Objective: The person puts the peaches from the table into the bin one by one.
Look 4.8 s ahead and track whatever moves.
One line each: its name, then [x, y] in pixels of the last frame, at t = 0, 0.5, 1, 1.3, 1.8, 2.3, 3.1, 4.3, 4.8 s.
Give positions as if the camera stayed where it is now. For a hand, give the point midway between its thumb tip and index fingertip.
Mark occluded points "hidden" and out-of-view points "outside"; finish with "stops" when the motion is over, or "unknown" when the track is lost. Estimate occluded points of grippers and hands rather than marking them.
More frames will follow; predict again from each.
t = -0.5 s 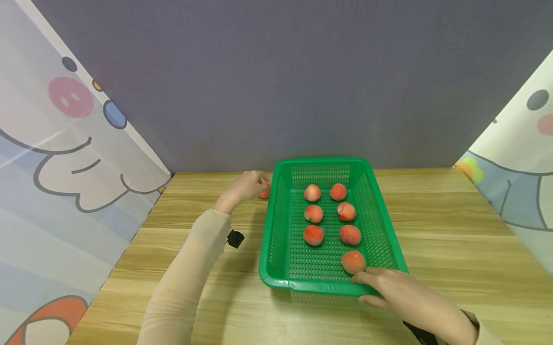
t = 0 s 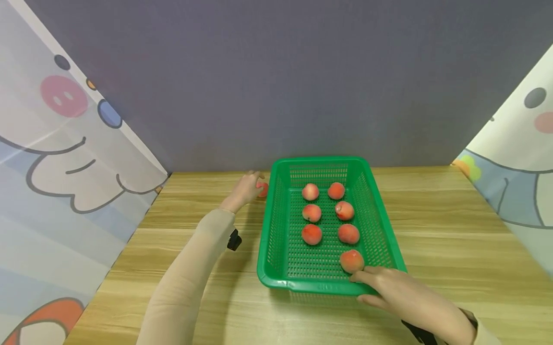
red peach: [263, 191] [263, 191] [263, 191] [263, 190] [262, 190] [261, 191] [257, 190] [262, 188] [281, 192]
left hand: [261, 183] [264, 187] [264, 191] [264, 193] [265, 194] [262, 193] [257, 191] [263, 190] [283, 194]

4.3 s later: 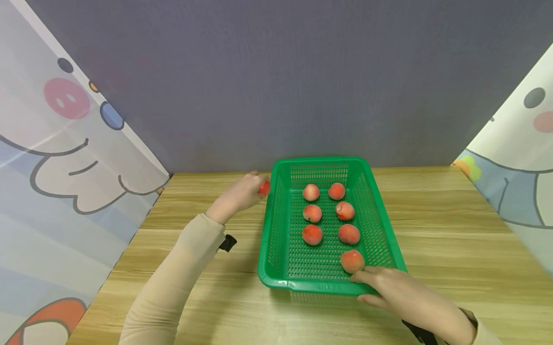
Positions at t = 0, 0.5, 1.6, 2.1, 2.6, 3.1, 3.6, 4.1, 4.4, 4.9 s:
red peach: [263, 188] [281, 192] [317, 222] [325, 237] [327, 247] [324, 255] [322, 259] [320, 262] [318, 262] hidden
left hand: [264, 191] [283, 195] [318, 229] [326, 243] [328, 252] [327, 263] [326, 268] [326, 273] [324, 274] unknown

